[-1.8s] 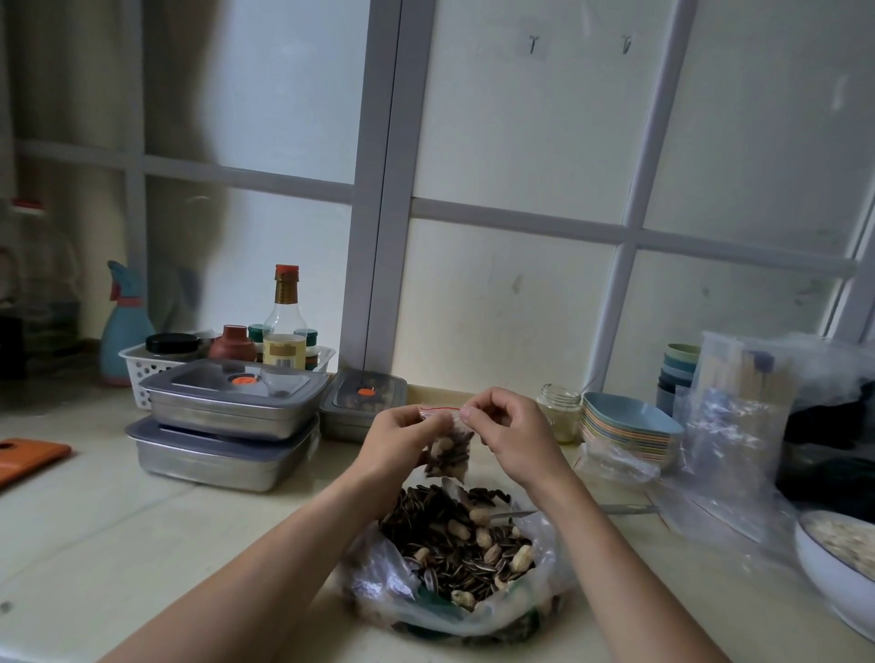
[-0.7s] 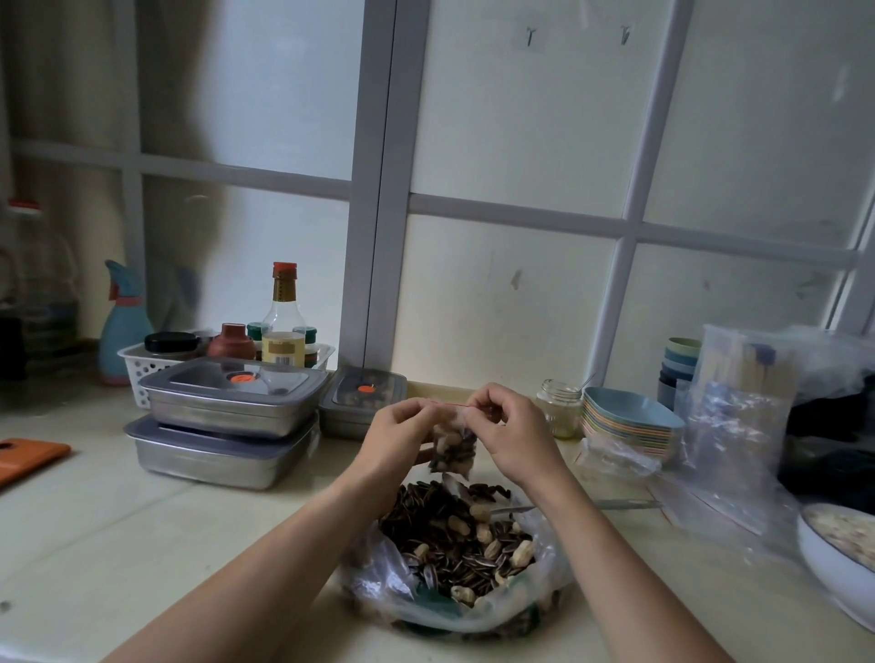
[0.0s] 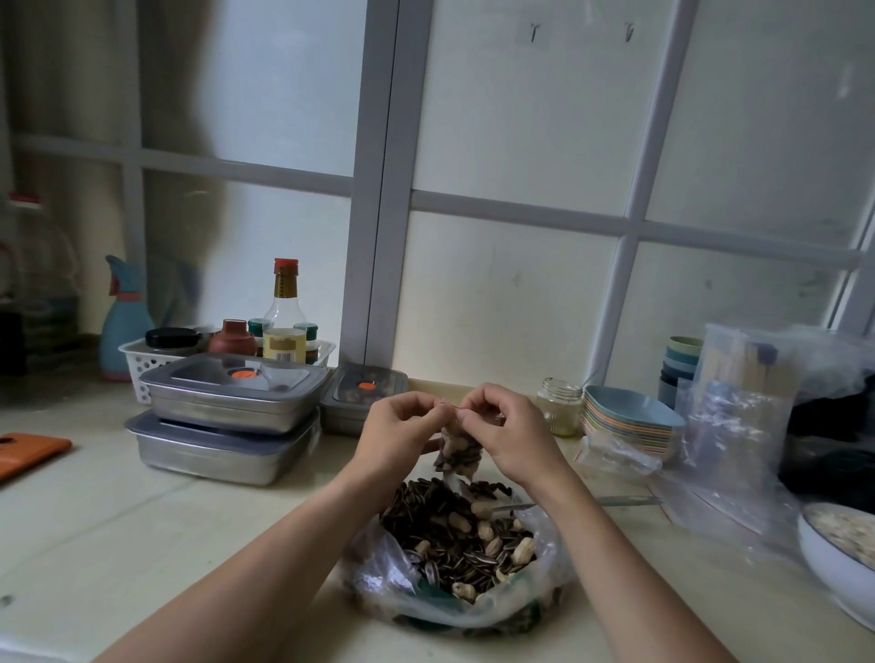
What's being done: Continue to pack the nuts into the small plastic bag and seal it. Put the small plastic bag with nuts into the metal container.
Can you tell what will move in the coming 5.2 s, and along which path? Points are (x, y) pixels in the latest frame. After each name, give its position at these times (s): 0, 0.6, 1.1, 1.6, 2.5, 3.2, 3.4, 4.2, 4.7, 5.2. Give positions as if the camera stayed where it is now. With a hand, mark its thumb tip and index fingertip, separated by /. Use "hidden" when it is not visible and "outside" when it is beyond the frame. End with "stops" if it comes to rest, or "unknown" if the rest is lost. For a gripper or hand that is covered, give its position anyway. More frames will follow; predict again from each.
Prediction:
small plastic zip bag: (458, 447) (454, 447) (451, 442) (445, 440) (317, 426) (306, 491) (305, 499) (309, 481) (307, 472) (305, 476)
rectangular metal container: (232, 406) (232, 406) (232, 406) (232, 406) (226, 407) (150, 544) (148, 562) (134, 577) (139, 536) (139, 536)
grey lid with orange valve: (237, 375) (237, 375) (237, 375) (237, 375) (225, 376) (156, 488) (158, 505) (162, 509) (148, 468) (229, 385)
left hand: (451, 410)/(451, 420) (453, 408)/(455, 418) (455, 406)/(452, 414) (438, 406)/(433, 418) (186, 363)/(187, 374) (73, 454)/(94, 469) (88, 452)/(100, 461) (178, 453)/(173, 440) (175, 396)/(165, 382) (224, 372)/(216, 350)
right hand: (456, 412)/(462, 420) (456, 412)/(459, 419) (461, 409)/(462, 416) (464, 406)/(471, 419) (299, 395)/(292, 402) (253, 472)/(273, 485) (236, 491)/(275, 497) (202, 491)/(277, 467) (215, 445)/(271, 466) (272, 447)/(272, 461)

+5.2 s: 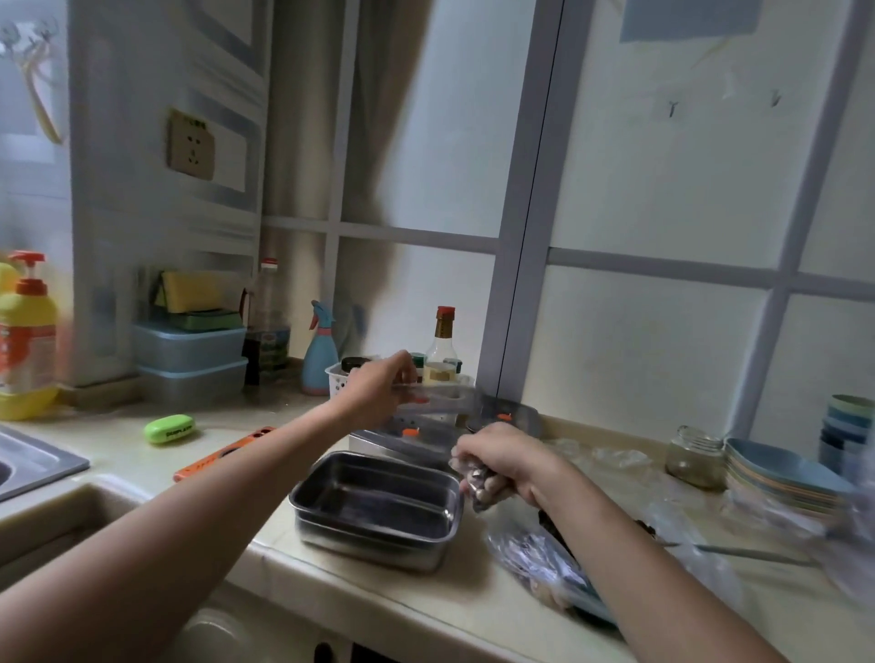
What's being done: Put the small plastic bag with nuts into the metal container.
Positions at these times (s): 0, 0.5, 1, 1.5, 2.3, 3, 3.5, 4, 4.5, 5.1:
small plastic zip bag: (480, 484) (417, 507) (421, 509) (434, 494) stops
small plastic zip bag: hidden hidden hidden hidden hidden (596, 449) (596, 453) (588, 443) (592, 449) (605, 465)
grey lid with orange valve: (421, 406) (398, 431) (414, 425) stops
left hand: (415, 396)/(411, 379) (393, 448)/(406, 425) (379, 462)/(406, 429) (411, 445)/(427, 419) (548, 480)/(569, 487) (609, 465)/(576, 403) (612, 466)/(594, 430) (598, 452)/(583, 427) (604, 459)/(589, 450) (596, 474)/(595, 463)
right hand: (458, 457)/(458, 468) (398, 461)/(415, 441) (436, 504)/(418, 490) (502, 434)/(496, 434) (666, 501)/(651, 500) (604, 439)/(602, 441) (598, 443)/(585, 444) (601, 443)/(611, 449) (600, 450)/(608, 448) (600, 446)/(596, 465)

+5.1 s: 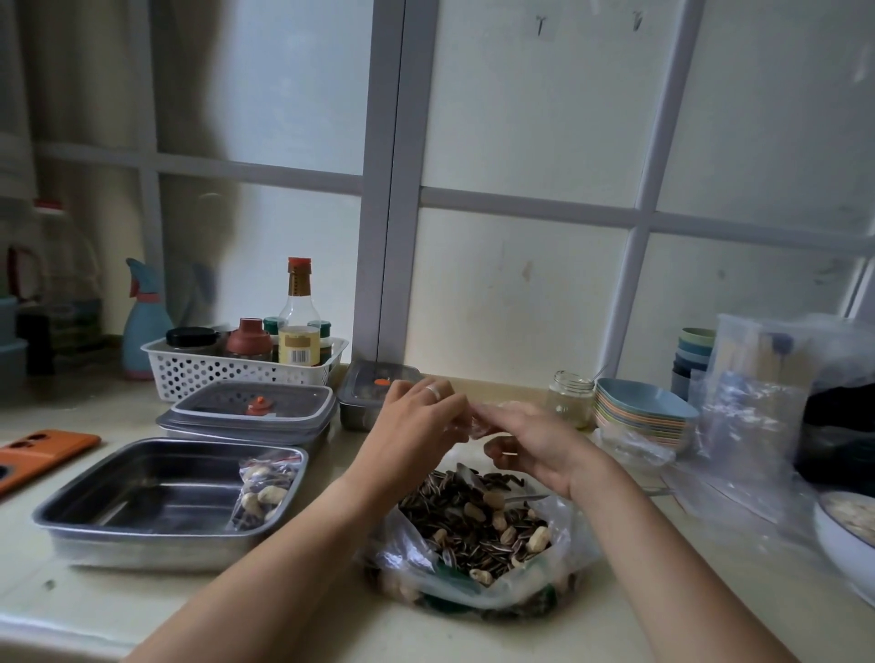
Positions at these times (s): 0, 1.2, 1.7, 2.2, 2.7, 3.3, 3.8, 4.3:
small plastic zip bag: (472, 424) (466, 416) (454, 425) (452, 428) (453, 441) (443, 439) (439, 433) (457, 452)
long metal spoon: (544, 498) (544, 498) (544, 498) (566, 497) (550, 469) (553, 426) (567, 452) (600, 450)
left hand: (464, 435)/(461, 423) (487, 457)/(460, 399) (476, 432)/(451, 423) (476, 434)/(456, 428) (466, 485)/(455, 476) (463, 464)/(453, 454) (451, 476)/(424, 442) (478, 480)/(450, 439)
right hand: (466, 404)/(462, 425) (470, 410)/(466, 414) (465, 398)/(441, 413) (592, 451)/(598, 451) (594, 415)/(596, 416) (555, 382)/(539, 407) (585, 400)/(565, 420) (632, 394)/(603, 412)

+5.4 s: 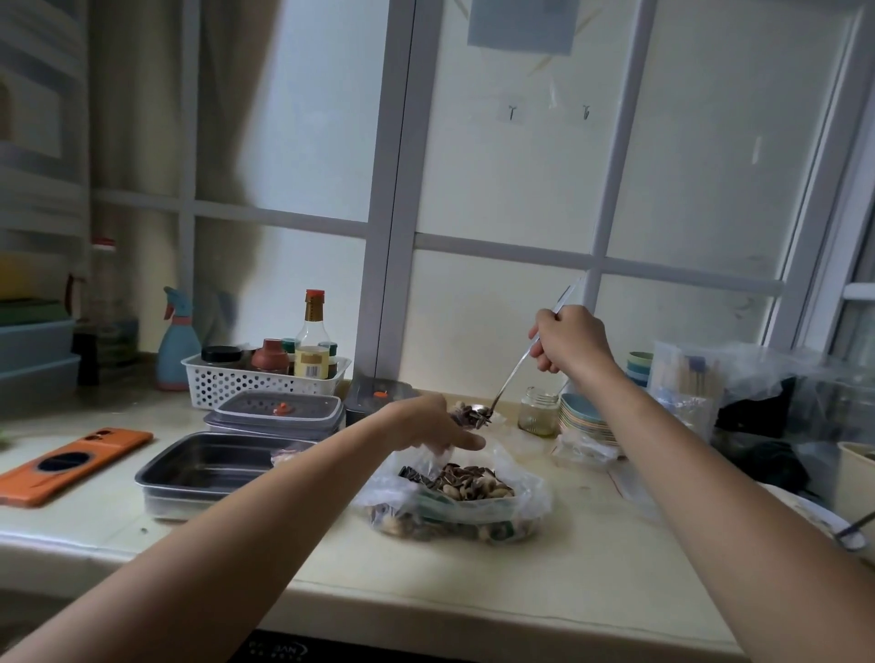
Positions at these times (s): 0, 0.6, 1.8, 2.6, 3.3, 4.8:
small plastic zip bag: (457, 427) (456, 448) (449, 470) (448, 466) (445, 470) (419, 435)
long metal spoon: (520, 365) (499, 375) (475, 360) (458, 363) (466, 359) (511, 382)
left hand: (492, 442)/(454, 446) (484, 461)/(449, 465) (502, 441)/(464, 466) (488, 439)/(465, 451) (487, 445)/(460, 452) (426, 433)/(421, 439)
right hand: (551, 318)/(537, 339) (519, 330)/(516, 357) (465, 301)/(473, 325) (446, 322)/(457, 335) (457, 316)/(466, 328) (540, 332)/(529, 361)

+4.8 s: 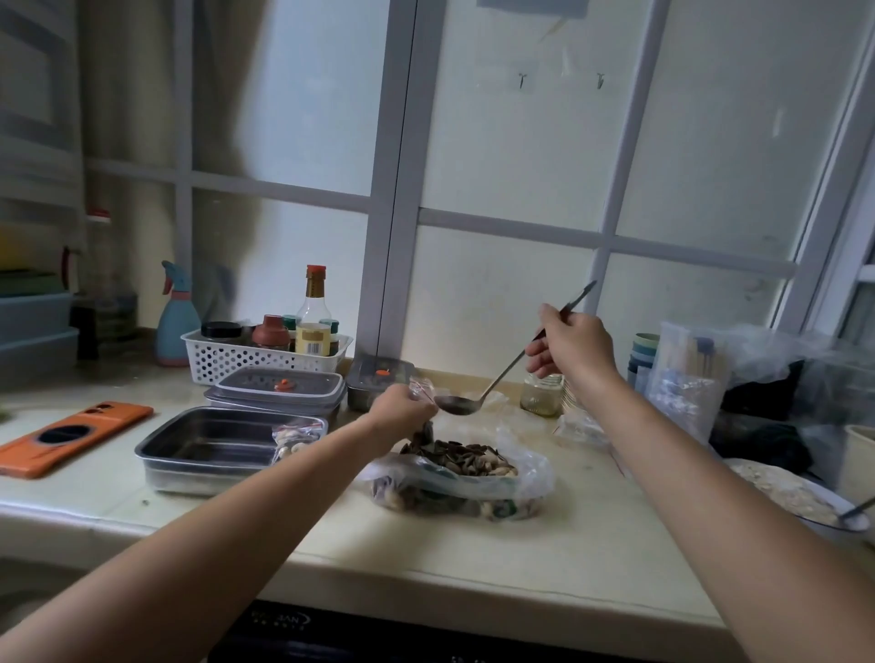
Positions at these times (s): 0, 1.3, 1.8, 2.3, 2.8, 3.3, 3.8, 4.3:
small plastic zip bag: (421, 413) (427, 421) (442, 419) (445, 430) (453, 416) (452, 435) (446, 443) (417, 410)
long metal spoon: (517, 360) (506, 403) (541, 403) (550, 385) (517, 351) (477, 342) (471, 353) (511, 401)
left hand: (428, 411)/(424, 417) (418, 441)/(416, 444) (460, 440)/(435, 420) (449, 461)/(443, 434) (476, 435)/(459, 443) (477, 423)/(450, 432) (467, 424)/(437, 430) (430, 398)/(418, 415)
right hand: (547, 309)/(534, 339) (496, 386)/(500, 391) (558, 369)/(550, 392) (582, 346)/(566, 367) (540, 303)/(528, 325) (471, 313)/(475, 321) (471, 321)/(471, 332) (543, 356)/(533, 384)

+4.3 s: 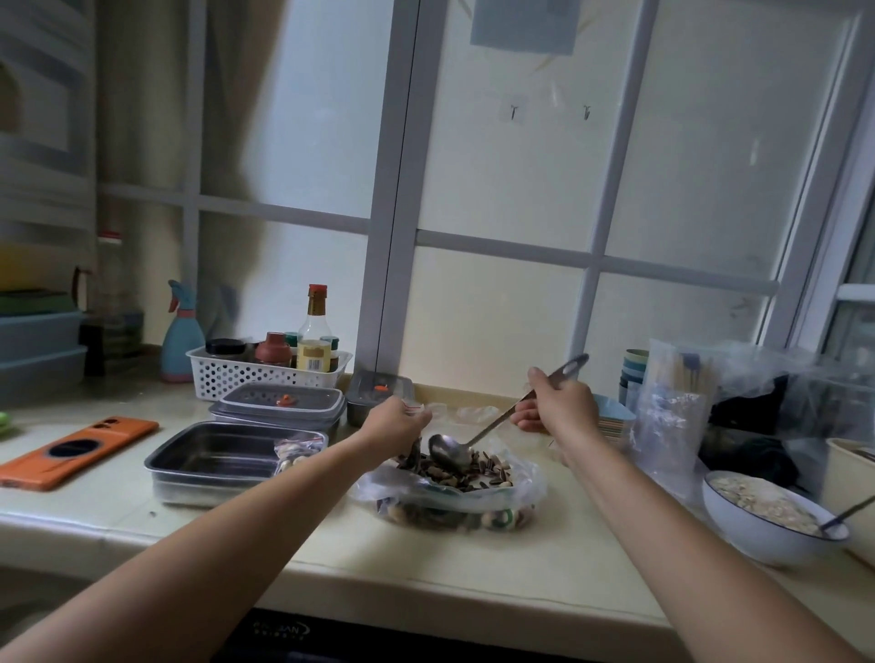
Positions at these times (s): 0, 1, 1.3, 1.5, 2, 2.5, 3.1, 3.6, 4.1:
small plastic zip bag: (414, 424) (422, 428) (428, 430) (431, 435) (441, 437) (439, 448) (427, 438) (438, 416) (438, 420)
long metal spoon: (505, 416) (521, 439) (521, 429) (526, 413) (495, 371) (462, 362) (519, 374) (501, 453) (485, 475)
left hand: (427, 412)/(416, 429) (427, 448)/(413, 447) (440, 447)/(427, 438) (447, 455)/(426, 439) (464, 441)/(447, 448) (462, 425)/(438, 431) (449, 419)/(432, 422) (465, 427)/(448, 421) (456, 438)/(448, 433)
right hand: (535, 372)/(526, 399) (547, 410)/(536, 430) (547, 395)/(536, 416) (561, 380)/(547, 398) (505, 333)/(501, 352) (453, 335)/(460, 343) (542, 329)/(533, 353) (497, 423)/(510, 457) (459, 413)/(429, 420)

